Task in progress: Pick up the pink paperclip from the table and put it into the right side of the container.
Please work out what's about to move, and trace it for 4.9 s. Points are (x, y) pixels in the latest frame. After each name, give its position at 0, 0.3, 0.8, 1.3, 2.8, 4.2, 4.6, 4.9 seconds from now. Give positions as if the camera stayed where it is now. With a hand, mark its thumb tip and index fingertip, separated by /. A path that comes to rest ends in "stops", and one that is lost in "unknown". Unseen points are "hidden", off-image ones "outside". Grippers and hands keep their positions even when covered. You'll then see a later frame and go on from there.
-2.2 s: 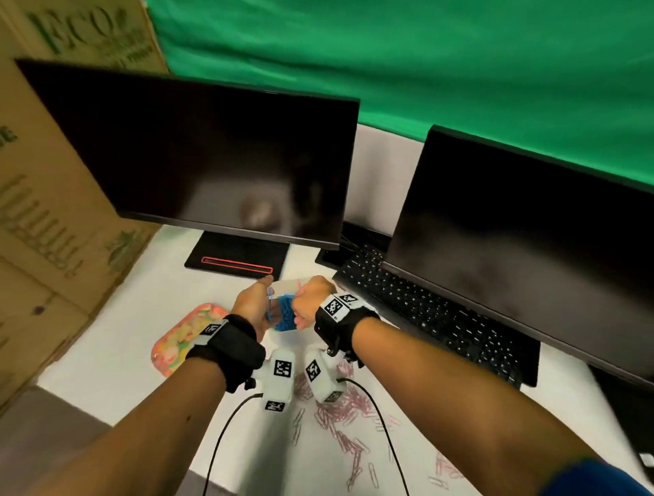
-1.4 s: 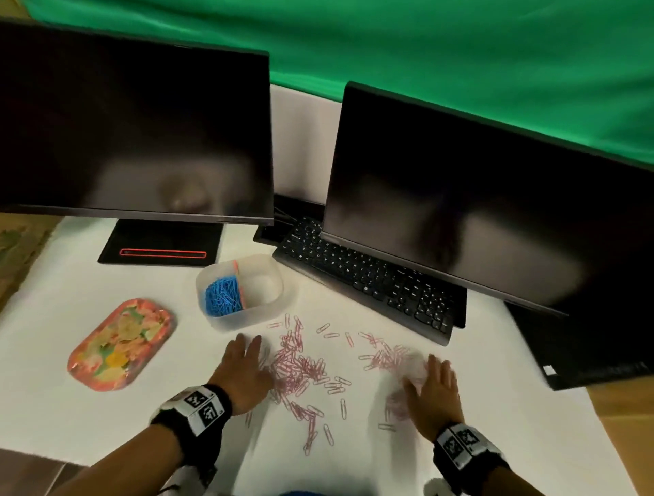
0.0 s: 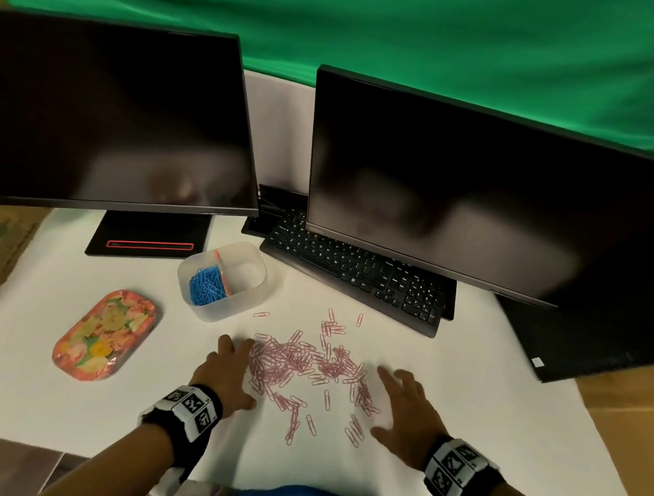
bunch of pink paperclips: (301, 368) (311, 368) (309, 366) (303, 367) (300, 367) (295, 370) (308, 373) (315, 372)
left hand: (259, 403)/(251, 340) (272, 374)/(275, 355) (269, 362)/(274, 366) (275, 363)/(277, 365) (226, 402)/(224, 381) (259, 416)/(255, 341) (293, 366)/(295, 351) (291, 357)/(291, 357)
right hand: (368, 425)/(379, 361) (348, 407)/(358, 361) (347, 382)/(347, 338) (334, 358)/(328, 353) (253, 259)/(248, 259) (318, 374)/(313, 322) (329, 355)/(319, 348) (332, 354)/(327, 353)

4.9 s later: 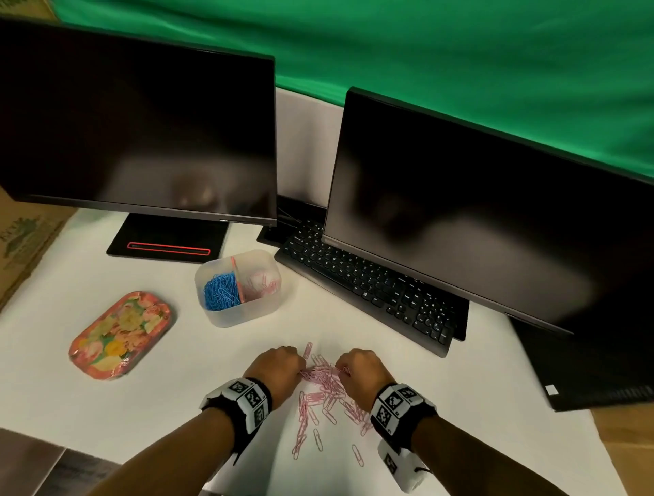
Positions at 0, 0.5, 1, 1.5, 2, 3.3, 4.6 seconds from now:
bunch of pink paperclips: (324, 386) (314, 384) (314, 384) (314, 384) (298, 385) (326, 391) (317, 387)
left hand: (301, 368)/(300, 369) (294, 336)/(298, 336) (260, 278)/(262, 268) (230, 384)/(232, 369) (284, 389)/(281, 368) (312, 426)/(306, 371) (304, 363)/(306, 358)
right hand: (342, 367)/(336, 367) (345, 350)/(340, 346) (299, 291)/(296, 289) (260, 264)/(259, 261) (319, 379)/(305, 350) (335, 427)/(345, 434) (342, 375)/(338, 374)

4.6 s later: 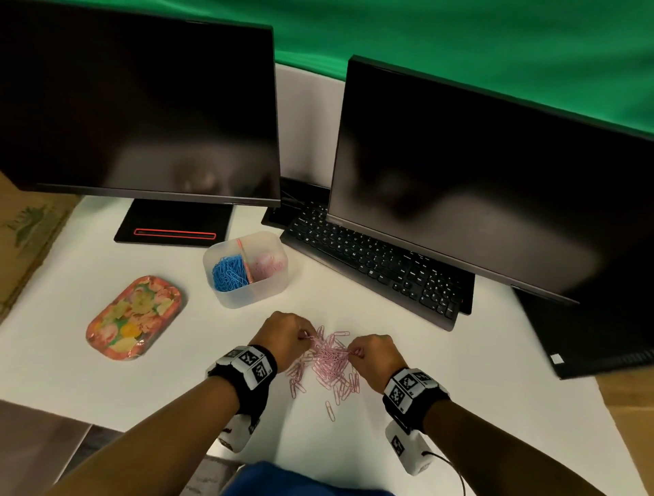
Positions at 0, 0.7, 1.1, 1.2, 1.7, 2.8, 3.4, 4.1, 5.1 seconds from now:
left hand: (314, 340)/(316, 334) (267, 250)/(269, 252) (270, 256)/(272, 248) (255, 250)/(266, 244) (242, 278)/(256, 282) (334, 371)/(332, 349) (318, 347)/(317, 358) (273, 256)/(272, 248) (289, 404)/(281, 390)
right hand: (351, 351)/(347, 350) (331, 334)/(327, 334) (315, 317)/(314, 319) (305, 301)/(304, 303) (269, 262)/(264, 255) (339, 369)/(336, 349) (344, 353)/(342, 355) (330, 310)/(331, 310) (367, 399)/(365, 394)

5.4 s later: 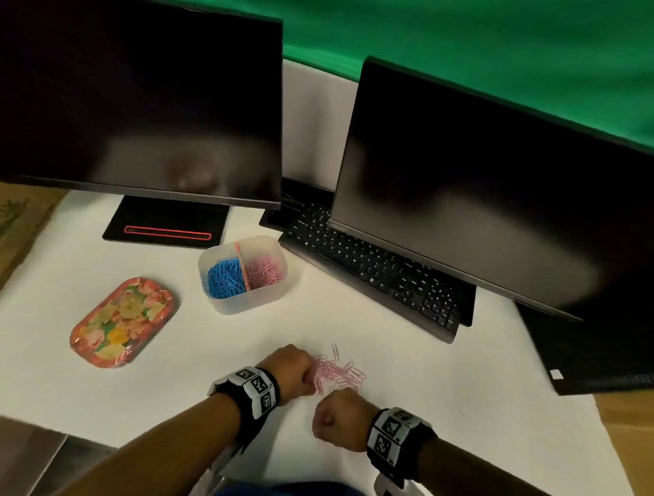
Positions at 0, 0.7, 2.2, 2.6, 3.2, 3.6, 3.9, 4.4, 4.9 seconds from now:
bunch of pink paperclips: (334, 374) (340, 369) (323, 357) (323, 357) (326, 358) (328, 358) (322, 356) (315, 318) (306, 276)
left hand: (313, 391)/(306, 386) (326, 381)/(330, 346) (261, 262)/(265, 256) (273, 266)/(282, 264) (314, 373)/(314, 343) (314, 352)/(314, 351) (312, 353)/(314, 351) (302, 347)/(302, 348) (288, 346)/(287, 347)
right hand: (321, 432)/(319, 437) (346, 388)/(352, 347) (273, 261)/(268, 265) (332, 313)/(316, 295) (345, 371)/(347, 335) (329, 357)/(331, 352) (321, 356)/(325, 348) (332, 348)/(324, 344) (303, 281)/(298, 282)

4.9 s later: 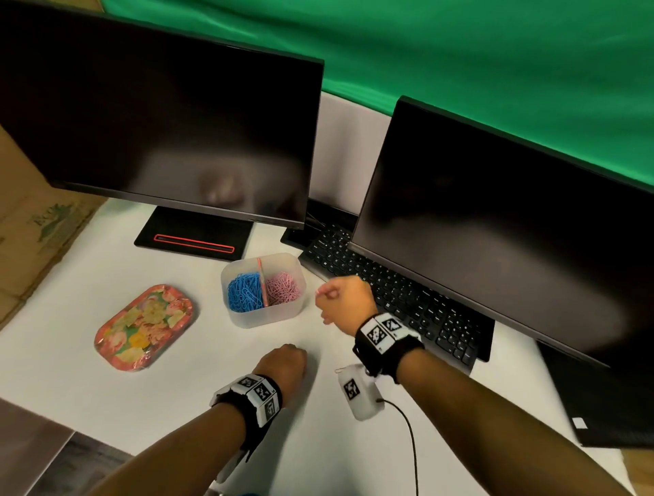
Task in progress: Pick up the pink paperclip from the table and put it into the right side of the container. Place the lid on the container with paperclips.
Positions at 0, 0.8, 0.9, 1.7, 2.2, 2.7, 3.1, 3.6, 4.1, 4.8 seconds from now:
floral plastic lid: (144, 326) (144, 326) (144, 326) (144, 326) (144, 326) (144, 326) (144, 326) (144, 326) (157, 320) (267, 268)
bunch of pink paperclips: (325, 297) (284, 289) stops
left hand: (300, 365)/(299, 366) (292, 372)/(302, 359) (294, 362)/(304, 357) (281, 279)/(288, 270) (338, 316)/(343, 314) (344, 357)/(343, 348) (323, 332)/(328, 331) (259, 279)/(269, 281) (171, 356)/(144, 298) (259, 307)/(258, 240)
right hand: (321, 302)/(317, 303) (350, 376)/(351, 364) (347, 390)/(344, 369) (344, 372)/(342, 366) (354, 390)/(343, 374) (381, 389)/(366, 382) (350, 332)/(346, 323) (292, 277)/(284, 273) (312, 309)/(315, 290) (324, 318)/(327, 294)

